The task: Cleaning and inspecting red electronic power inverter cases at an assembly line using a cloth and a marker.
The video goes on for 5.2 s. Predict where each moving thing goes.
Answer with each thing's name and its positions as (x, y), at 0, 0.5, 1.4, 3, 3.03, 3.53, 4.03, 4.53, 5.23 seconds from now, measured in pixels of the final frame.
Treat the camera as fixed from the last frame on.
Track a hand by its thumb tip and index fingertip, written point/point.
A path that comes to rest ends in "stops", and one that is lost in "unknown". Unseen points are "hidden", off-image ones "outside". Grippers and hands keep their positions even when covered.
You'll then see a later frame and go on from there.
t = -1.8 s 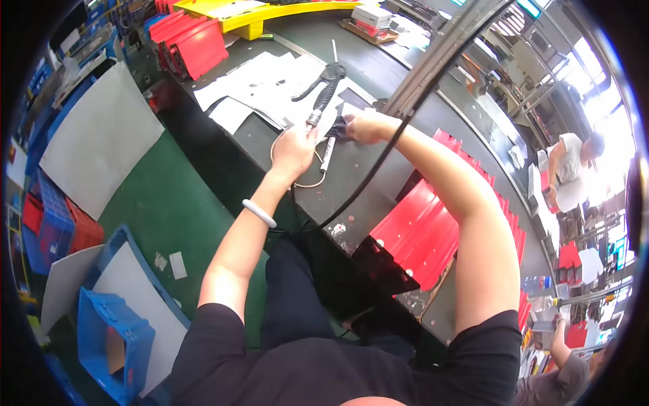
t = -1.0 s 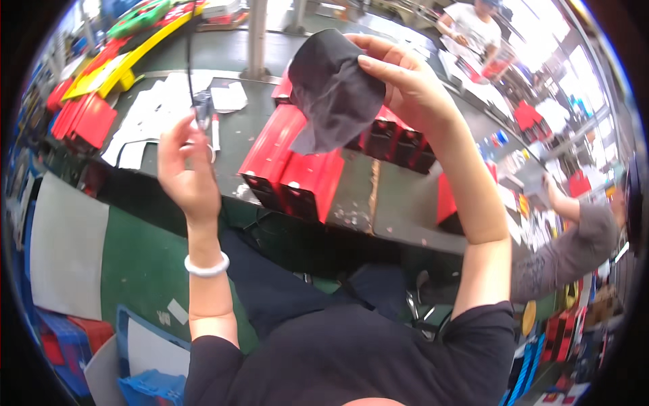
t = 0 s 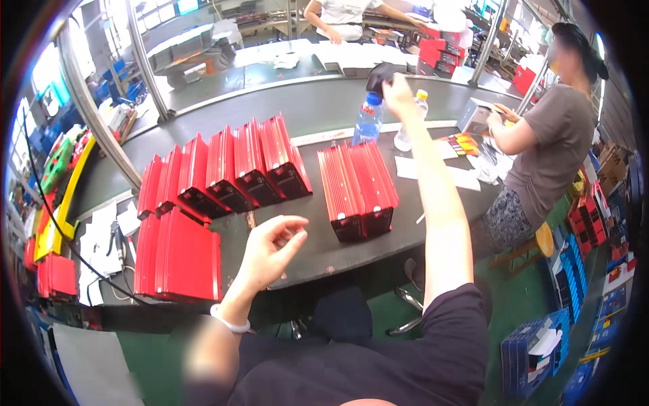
dark gray cloth: (380, 77) (368, 96) (377, 252) (413, 272) (412, 271) (422, 265) (438, 262) (449, 300) (390, 105)
blue-capped plastic bottle: (368, 121) (374, 130) (352, 318) (388, 318) (388, 316) (387, 310) (394, 306) (418, 309) (395, 132)
left hand: (303, 237)/(304, 226) (289, 247)/(290, 238) (357, 325)/(356, 311) (387, 311)/(397, 327) (387, 309)/(397, 324) (388, 305)/(395, 318) (396, 319)/(397, 309) (405, 330)/(408, 295) (366, 313)/(359, 282)
right hand: (381, 81)/(389, 75) (371, 106)/(377, 99) (373, 259)/(370, 253) (414, 275)/(409, 279) (413, 274)/(410, 279) (420, 268)/(423, 267) (428, 263)/(432, 262) (445, 293)/(452, 285) (395, 101)/(394, 93)

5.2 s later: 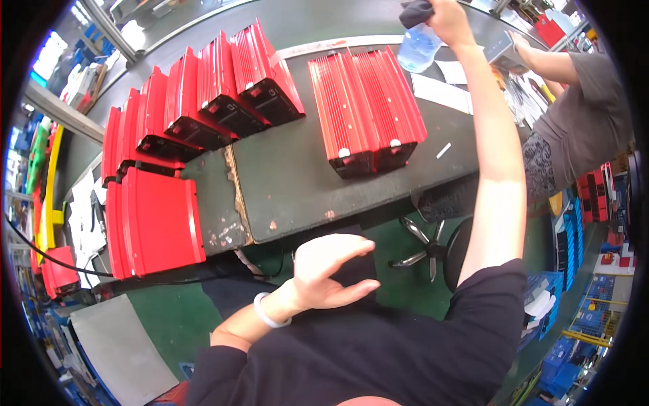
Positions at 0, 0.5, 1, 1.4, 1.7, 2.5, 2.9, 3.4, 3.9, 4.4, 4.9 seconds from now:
dark gray cloth: (415, 13) outside (391, 46) (457, 93) (459, 205) (319, 220) (323, 241) (440, 193) (334, 205) (286, 261) (297, 218)
blue-capped plastic bottle: (420, 46) (387, 29) (392, 28) stops
red power inverter: (390, 107) (390, 107) (390, 107) (439, 123) (438, 262) (330, 286) (344, 296) (274, 220) (242, 223) (227, 206) (239, 217)
left hand: (376, 280)/(371, 243) (348, 243)/(331, 202) (338, 253)/(327, 218) (383, 237)/(369, 186) (401, 263)/(394, 179) (310, 291)/(306, 248) (313, 293)/(313, 250) (219, 238)/(237, 214) (192, 247)/(222, 219) (181, 230)/(213, 205) (193, 235)/(227, 210)
right hand: (422, 10)/(421, 0) outside (395, 50)/(409, 55) (468, 103)/(450, 89) (476, 212)/(447, 193) (364, 224)/(324, 230) (343, 233)/(313, 237) (437, 191)/(425, 183) (355, 204)/(332, 183) (304, 275)/(289, 271) (319, 225)/(303, 205)

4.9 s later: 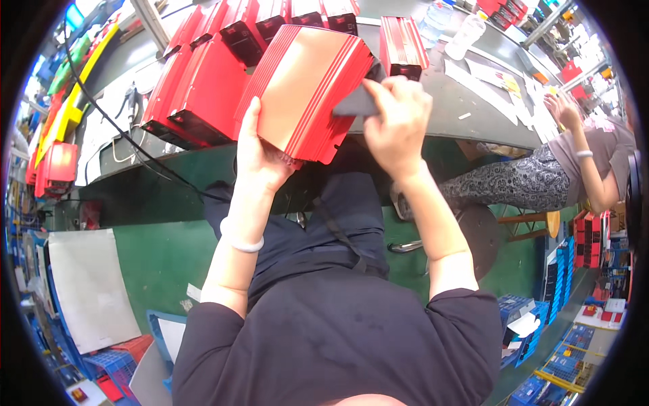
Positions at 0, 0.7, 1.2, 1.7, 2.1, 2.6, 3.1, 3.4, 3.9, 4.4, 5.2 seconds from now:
dark gray cloth: (359, 99) (330, 155) (313, 191) (429, 111) (361, 110) (290, 130) (384, 73) (354, 91) (390, 91) (357, 124) (388, 133)
red power inverter: (304, 93) (304, 91) (297, 90) (295, 129) (297, 128) (322, 123) (308, 132) (301, 133) (319, 146) (328, 154) (340, 161)
left hand: (254, 97)/(287, 95) (254, 109)/(293, 99) (242, 105)/(271, 95) (231, 142)/(261, 118) (252, 142)/(267, 124) (284, 137)/(275, 119) (285, 140)/(271, 122) (282, 138)/(270, 124) (293, 142)/(283, 128) (309, 147)/(300, 132) (319, 146)/(314, 134)
right hand: (375, 112)/(370, 86) (348, 141)/(335, 126) (340, 193)/(320, 182) (450, 109)/(428, 95) (367, 144)/(352, 98) (320, 155)/(306, 121) (372, 111)/(370, 83) (350, 125)/(342, 97) (399, 89)/(394, 81) (377, 124)/(365, 115) (404, 142)/(394, 128)

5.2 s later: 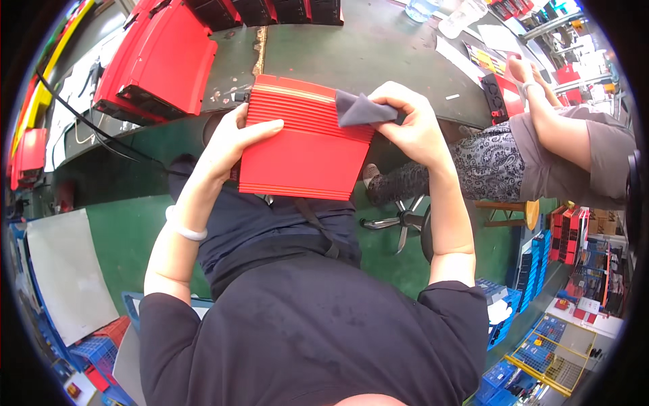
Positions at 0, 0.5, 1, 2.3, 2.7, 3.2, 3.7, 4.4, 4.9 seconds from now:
dark gray cloth: (361, 110) (351, 129) (403, 125) (138, 57) (104, 233) (125, 195) (119, 199) (132, 33) (111, 23)
black air blow gun: (95, 76) (95, 76) (95, 76) (112, 40) (69, 184) (111, 180) (119, 188) (117, 72) (117, 72)
red power inverter: (304, 138) (302, 146) (302, 156) (124, 257) (124, 275) (108, 272) (104, 259) (111, 255) (128, 228)
left hand: (278, 122)/(276, 108) (290, 134)/(281, 118) (282, 153)/(280, 133) (121, 279)/(120, 269) (120, 295)/(119, 287) (105, 287)/(104, 285) (101, 278)/(100, 276) (103, 285)/(104, 267) (113, 264)/(111, 240)
right hand: (379, 121)/(368, 104) (375, 133)/(358, 117) (416, 105)/(412, 102) (109, 57)/(116, 48) (68, 214)/(69, 210) (110, 212)/(112, 208) (106, 224)/(111, 212) (106, 34)/(115, 31) (99, 15)/(80, 27)

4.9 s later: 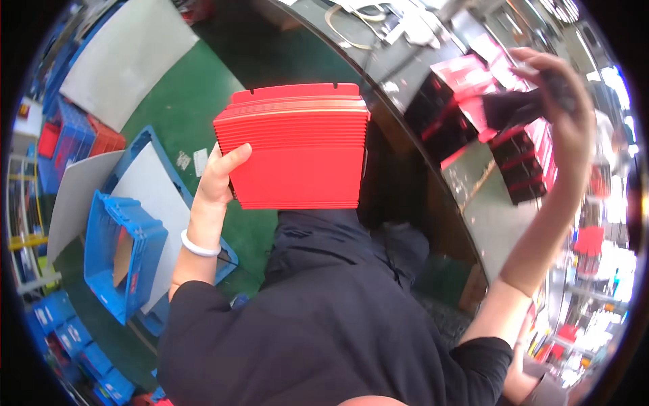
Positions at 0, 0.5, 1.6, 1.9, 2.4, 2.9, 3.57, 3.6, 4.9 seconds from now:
dark gray cloth: (525, 104) (413, 215) (399, 222) (428, 199) (417, 212) (412, 207) (408, 210) (404, 207) (439, 221)
red power inverter: (294, 147) (358, 223) (352, 223) (357, 226) (359, 225) (360, 224) (358, 223) (359, 223) (388, 233)
left hand: (242, 148)/(256, 125) (347, 206)/(344, 191) (350, 206)/(341, 192) (350, 209)/(340, 195) (352, 209)/(342, 194) (355, 208)/(342, 193) (353, 208)/(342, 195) (355, 208)/(343, 195) (377, 245)/(375, 203)
right hand: (529, 81)/(518, 55) (409, 220)/(408, 206) (400, 230)/(402, 220) (427, 202)/(427, 198) (423, 208)/(415, 206) (409, 220)/(409, 199) (407, 218)/(408, 206) (404, 215)/(406, 203) (429, 226)/(430, 213)

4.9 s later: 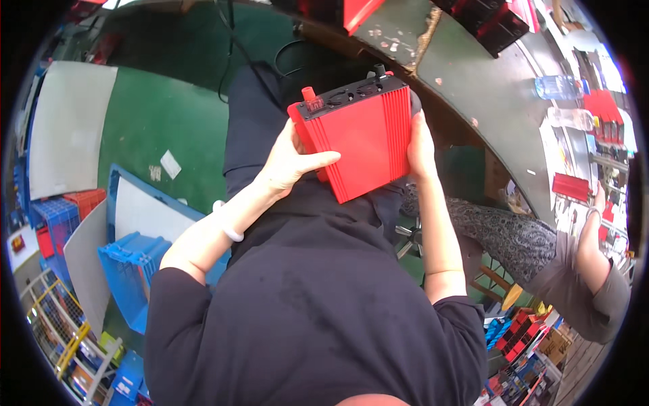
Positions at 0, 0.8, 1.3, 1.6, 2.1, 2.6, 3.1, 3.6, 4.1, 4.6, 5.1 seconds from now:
dark gray cloth: (415, 103) (382, 111) (478, 137) (402, 88) (505, 138) (518, 190) (490, 154) (514, 166) (516, 164) (484, 145) (518, 177)
red power inverter: (355, 137) (375, 119) (373, 105) (365, 105) (397, 98) (496, 78) (497, 93) (516, 113) (520, 118) (520, 117) (538, 124)
left hand: (338, 155)/(321, 109) (347, 142)/(331, 92) (338, 141)/(331, 91) (342, 138)/(340, 92) (374, 125)/(358, 52) (482, 40)/(477, 50) (490, 63)/(485, 72) (498, 66)/(492, 105) (510, 87)/(500, 118) (510, 105)/(500, 114) (531, 127)/(499, 127)
right hand: (404, 112)/(402, 98) (345, 132)/(347, 125) (506, 120)/(505, 114) (405, 107)/(411, 93) (513, 130)/(520, 121) (532, 182)/(536, 185) (499, 143)/(507, 148) (524, 160)/(526, 161) (518, 168)/(523, 162) (490, 151)/(494, 142) (529, 175)/(532, 169)

